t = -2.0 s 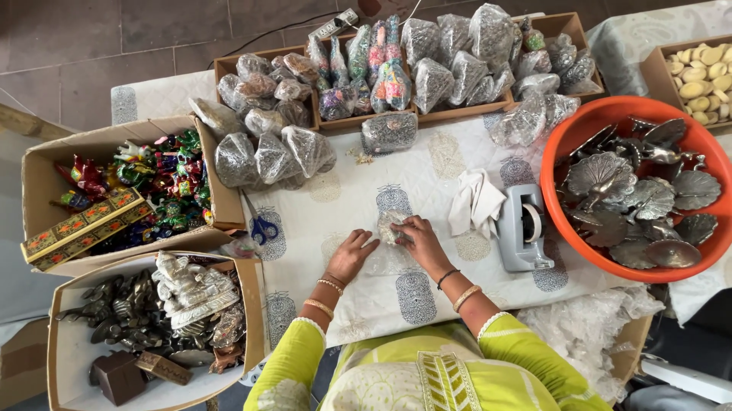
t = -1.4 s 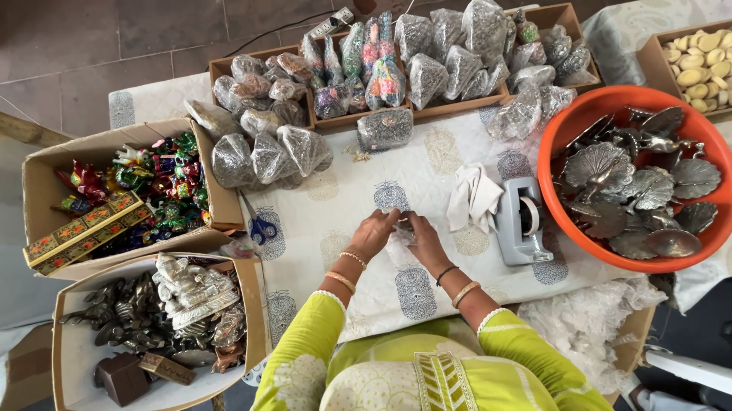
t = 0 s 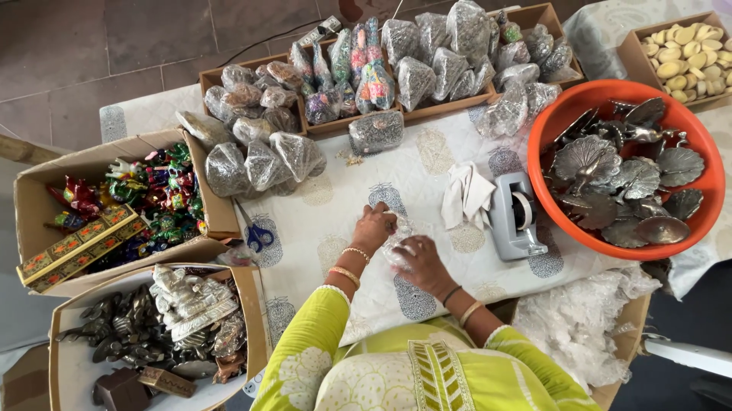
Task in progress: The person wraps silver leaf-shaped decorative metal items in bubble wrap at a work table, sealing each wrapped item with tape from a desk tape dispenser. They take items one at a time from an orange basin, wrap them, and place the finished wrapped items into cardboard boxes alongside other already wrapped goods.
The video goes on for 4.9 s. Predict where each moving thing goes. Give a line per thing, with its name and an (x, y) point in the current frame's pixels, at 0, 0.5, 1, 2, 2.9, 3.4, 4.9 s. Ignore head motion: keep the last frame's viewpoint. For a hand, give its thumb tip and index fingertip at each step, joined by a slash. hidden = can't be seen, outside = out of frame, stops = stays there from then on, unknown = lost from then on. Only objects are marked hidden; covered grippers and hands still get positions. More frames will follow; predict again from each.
right hand: (394, 267)/(396, 249) (396, 243)/(399, 237) (395, 232)/(400, 214) (413, 250)/(412, 221) (411, 231)/(409, 226) (403, 232)/(404, 226) (400, 228)/(396, 212)

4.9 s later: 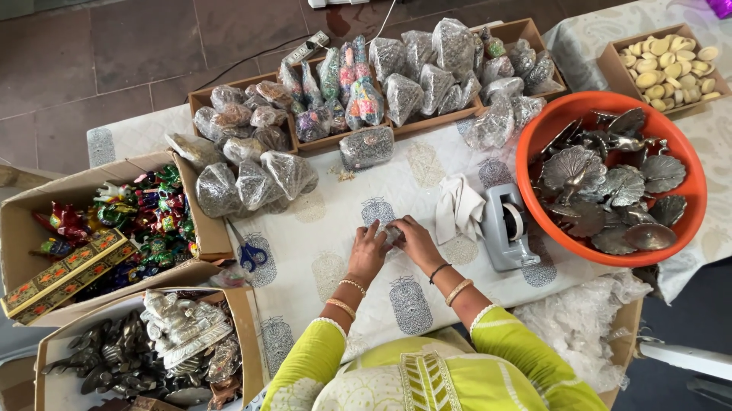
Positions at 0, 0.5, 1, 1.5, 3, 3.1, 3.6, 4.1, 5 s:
left hand: (388, 247)/(386, 235) (382, 242)/(383, 233) (390, 252)/(380, 239) (382, 246)/(382, 231) (395, 255)/(391, 233) (395, 261)/(395, 237) (393, 261)/(393, 240) (392, 263)/(393, 247) (393, 264)/(398, 244)
right hand: (394, 242)/(389, 226) (395, 241)/(394, 230) (395, 242)/(393, 233) (393, 240)/(394, 229) (401, 245)/(393, 235) (401, 244)/(395, 236) (400, 250)/(395, 235) (396, 243)/(401, 230) (403, 251)/(403, 234)

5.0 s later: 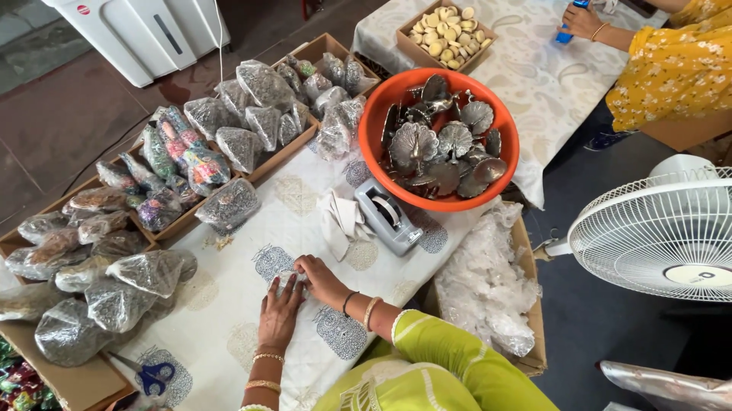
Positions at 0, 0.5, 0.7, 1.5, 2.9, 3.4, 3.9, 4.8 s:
right hand: (307, 283)/(297, 270) (372, 260)/(373, 250) (410, 232)/(412, 225) (408, 226)/(410, 224) (313, 281)/(315, 283) (290, 279)/(290, 277) (296, 278)/(293, 277) (296, 282)/(303, 266)

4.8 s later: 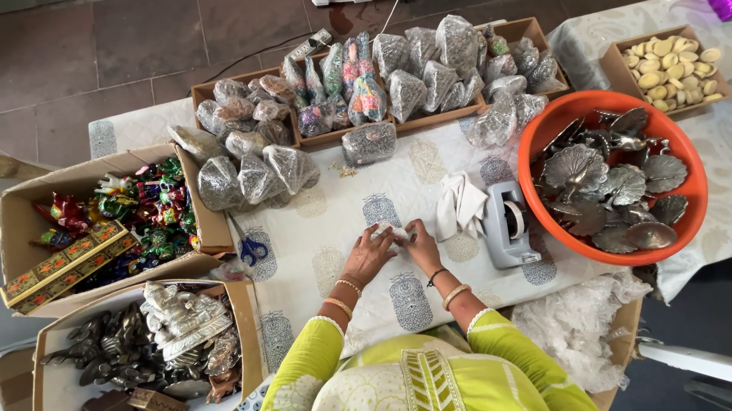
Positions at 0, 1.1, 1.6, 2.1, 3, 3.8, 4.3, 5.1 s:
bubble-wrapped metal ornament: (396, 235) (389, 235) (383, 237) (383, 239) (380, 238) (385, 237) (391, 242) (378, 235)
left hand: (395, 256)/(392, 235) (393, 254)/(392, 233) (381, 252)/(378, 243) (385, 244)/(383, 225) (381, 266)/(381, 246) (383, 265)/(384, 249) (384, 264)/(384, 249) (382, 251)/(381, 243)
right hand: (397, 239)/(409, 229) (399, 244)/(400, 233) (394, 248)/(389, 237) (393, 247)/(393, 244) (391, 243)/(391, 241) (392, 244)/(392, 238) (439, 244)/(437, 239) (389, 240)/(387, 236)

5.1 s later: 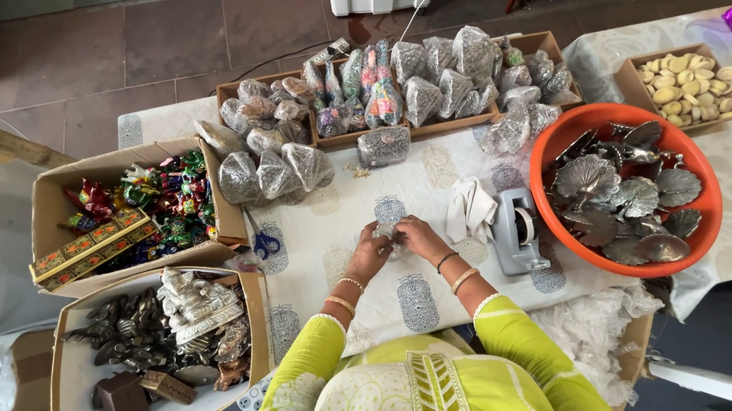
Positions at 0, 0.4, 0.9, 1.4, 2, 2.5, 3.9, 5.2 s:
left hand: (390, 249)/(390, 242) (395, 246)/(387, 235) (397, 242)/(376, 220) (396, 246)/(380, 227) stops
right hand: (398, 238)/(396, 235) (395, 239)/(393, 233) (397, 236)/(392, 232) (400, 229)/(393, 225) (548, 261)/(550, 253) (536, 259)/(540, 259) (540, 273)/(537, 274) (398, 240)/(396, 235)

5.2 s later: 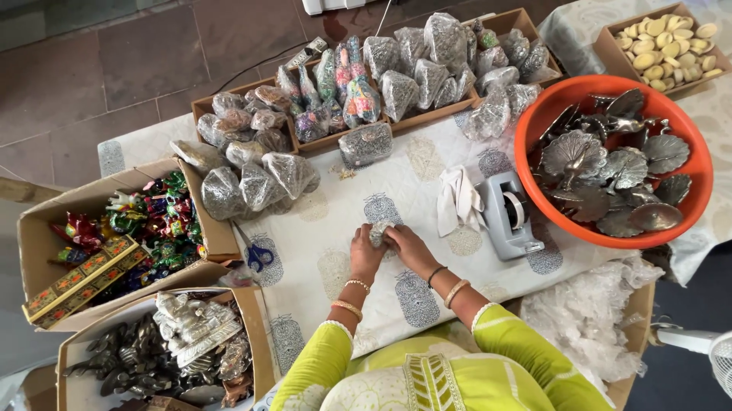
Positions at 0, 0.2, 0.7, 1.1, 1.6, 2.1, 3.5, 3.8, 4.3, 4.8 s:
bubble-wrapped metal ornament: (380, 234) (379, 234) (383, 236) (383, 234) (382, 232) (384, 237) (470, 275) (510, 236) (558, 147) (593, 64)
left hand: (387, 244)/(372, 225) (386, 246)/(374, 224) (389, 247)/(374, 226) (387, 240)/(375, 229) (384, 239)/(372, 228) (382, 241)/(372, 234) (454, 267)/(452, 250) (411, 237)/(406, 221) unknown
right hand: (389, 239)/(386, 233) (387, 236)/(386, 230) (389, 238)/(390, 224) (391, 237)/(394, 226) (391, 237)/(395, 226) (393, 267)/(390, 240) (485, 271)/(476, 262) (533, 240)/(520, 225) (579, 156)/(561, 149) (608, 74)/(594, 68)

